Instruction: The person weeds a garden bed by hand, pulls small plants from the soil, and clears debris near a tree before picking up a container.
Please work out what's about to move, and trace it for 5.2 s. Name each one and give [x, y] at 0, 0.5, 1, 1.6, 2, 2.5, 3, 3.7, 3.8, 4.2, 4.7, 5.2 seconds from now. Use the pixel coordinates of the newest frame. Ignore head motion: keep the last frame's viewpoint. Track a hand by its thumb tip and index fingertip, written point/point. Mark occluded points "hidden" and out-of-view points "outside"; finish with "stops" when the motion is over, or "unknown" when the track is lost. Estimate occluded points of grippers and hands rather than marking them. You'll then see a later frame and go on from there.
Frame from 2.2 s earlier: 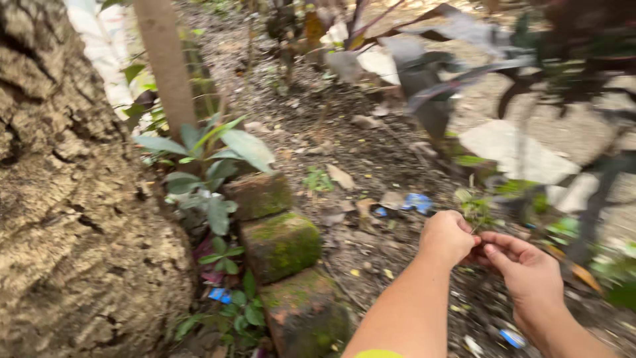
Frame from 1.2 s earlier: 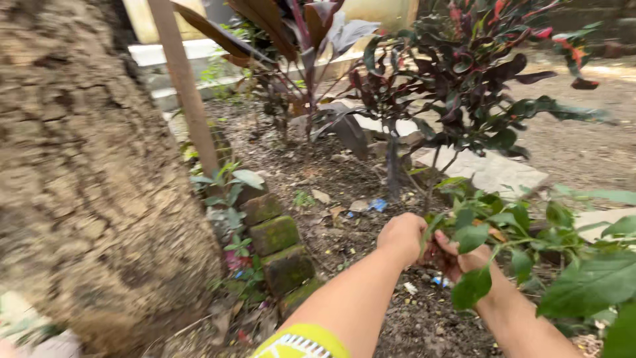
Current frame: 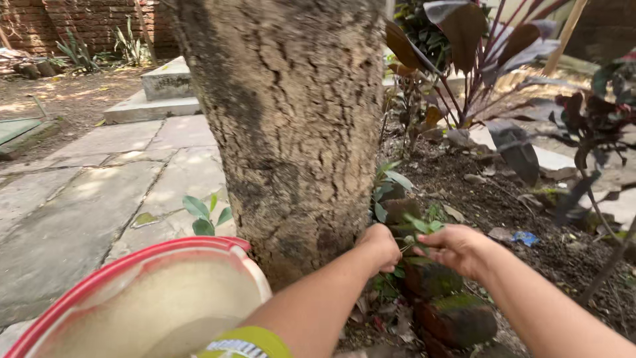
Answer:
small green weed sprig: [419, 233] [386, 276] hidden hidden hidden hidden hidden hidden hidden hidden hidden hidden
small blue wrapper scrap: [614, 345] [614, 345] [614, 345] [614, 345] [614, 345] [614, 345] [614, 345] [618, 348] [604, 342] [607, 341] [570, 312] [532, 282]
small white scrap: [572, 339] [572, 339] [572, 339] [572, 339] [572, 339] [572, 339] hidden hidden hidden hidden hidden [490, 275]
left hand: [400, 257]/[395, 255] [398, 237]/[385, 233] [438, 237]/[430, 234] [545, 267]/[531, 263] [599, 292]/[583, 284] [584, 321]/[576, 314] [579, 352]/[585, 346] [572, 346]/[573, 345] [559, 326]/[561, 326] [547, 321]/[543, 324] [559, 356]/[565, 354] [505, 276]/[500, 280]
right hand: [422, 235]/[420, 232] [424, 240]/[423, 237] [503, 252]/[500, 251] outside outside outside outside/[612, 340] [624, 352]/[610, 336] [625, 345]/[620, 338] [616, 354]/[603, 331] [630, 344]/[624, 340] [547, 287]/[540, 289]

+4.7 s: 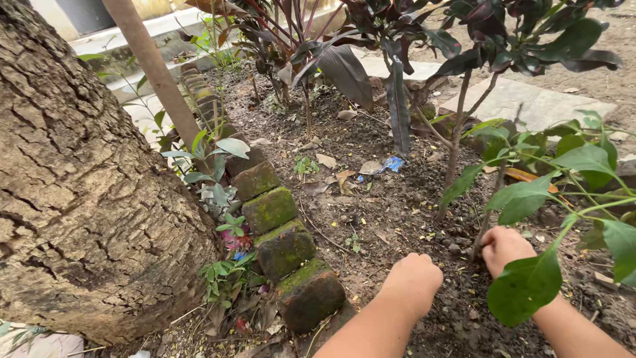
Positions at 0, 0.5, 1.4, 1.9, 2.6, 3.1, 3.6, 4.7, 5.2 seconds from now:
small blue wrapper scrap: [428, 238] [378, 223] hidden hidden hidden hidden hidden hidden hidden
left hand: [416, 294]/[424, 287] [344, 230]/[343, 235] [206, 244]/[214, 236] [273, 188]/[270, 183] [400, 185]/[402, 182] [446, 225]/[444, 220] [566, 286]/[569, 285] [552, 298]/[558, 294] outside/[628, 258]
right hand: [492, 246]/[488, 244] [396, 223]/[389, 228] [250, 226]/[264, 215] [403, 218]/[412, 207] [424, 168]/[421, 169] [468, 208]/[468, 204] outside outside outside

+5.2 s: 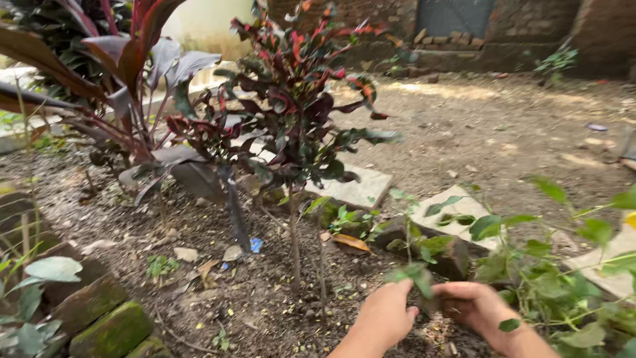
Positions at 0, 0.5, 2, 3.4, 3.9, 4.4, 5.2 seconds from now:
long leafy green weed: [415, 254] [438, 265] [396, 330] [411, 257] [361, 271] outside outside
left hand: [415, 313]/[406, 289] [409, 305]/[410, 299] [390, 305]/[383, 294] [384, 227]/[372, 223] [343, 235]/[331, 213] [220, 170]/[209, 165] outside/[39, 337]
right hand: [453, 288]/[436, 292] [502, 303]/[497, 295] [467, 292]/[461, 287] [386, 270]/[378, 242] [324, 250]/[323, 230] [241, 323]/[212, 319] outside

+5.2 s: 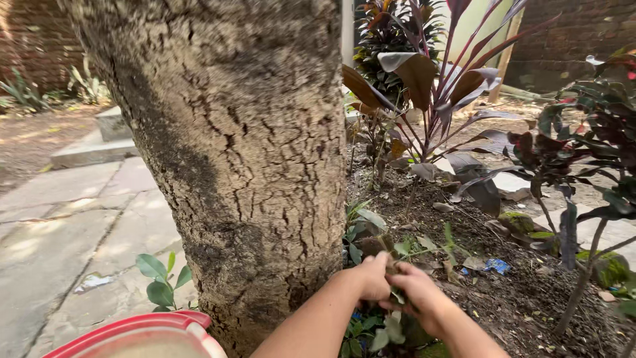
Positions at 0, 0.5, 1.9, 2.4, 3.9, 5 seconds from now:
long leafy green weed: [402, 273] [410, 295] [417, 333] stops
left hand: [385, 296]/[385, 259] [374, 300]/[369, 294] [441, 268]/[426, 268] [622, 325]/[596, 319] outside [596, 334]/[578, 314]
right hand: [388, 275]/[381, 267] [353, 278]/[365, 275] [484, 298]/[491, 289] [621, 334]/[632, 336] outside [635, 345]/[611, 338]

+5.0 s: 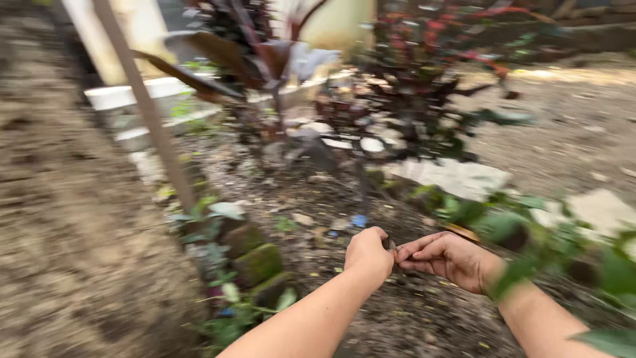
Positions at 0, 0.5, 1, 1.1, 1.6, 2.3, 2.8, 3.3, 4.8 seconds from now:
left hand: [394, 254]/[385, 241] [257, 258]/[252, 254] [226, 286]/[229, 282] [218, 287]/[221, 281] [216, 276]/[219, 270] [343, 227]/[326, 229] [432, 235]/[423, 235] [438, 231]/[430, 228] [446, 278]/[449, 276]
right hand: [418, 253]/[404, 253] [277, 249]/[267, 255] [254, 298]/[256, 290] [242, 323]/[238, 315] [262, 270]/[258, 262] [379, 235]/[397, 239] [455, 225]/[459, 235] [447, 230]/[455, 230] [474, 277]/[484, 268]

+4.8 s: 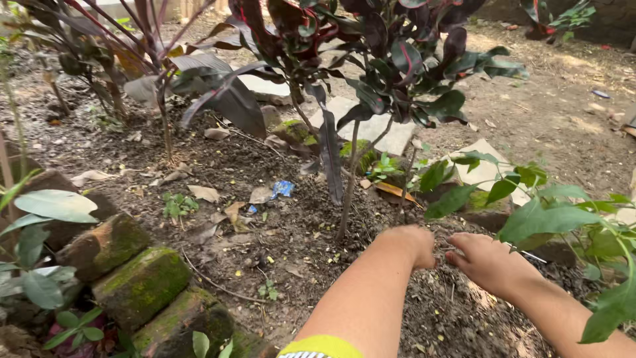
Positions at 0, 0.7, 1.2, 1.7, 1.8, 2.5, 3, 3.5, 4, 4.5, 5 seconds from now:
orange-brown dry leaf: [395, 191] [395, 191] [397, 186] [397, 172] [402, 170] [408, 188] [407, 248] [484, 235] [464, 239] [414, 224] [345, 241]
left hand: [427, 265]/[422, 258] [368, 226]/[368, 223] [371, 223]/[370, 215] [373, 225]/[371, 215] [372, 226]/[370, 219] [367, 229]/[366, 228] [386, 254]/[394, 235] [474, 237]/[477, 220] [504, 233]/[492, 214] [453, 235]/[442, 227] [395, 266]/[365, 248]
right hand: [449, 255]/[452, 241] [410, 225]/[412, 212] [388, 218]/[391, 190] [382, 214]/[377, 188] [389, 210]/[382, 178] [402, 216]/[390, 206] [394, 263]/[396, 255] [479, 222]/[480, 198] [496, 219]/[494, 213] [463, 210]/[446, 229] [426, 219]/[397, 234]

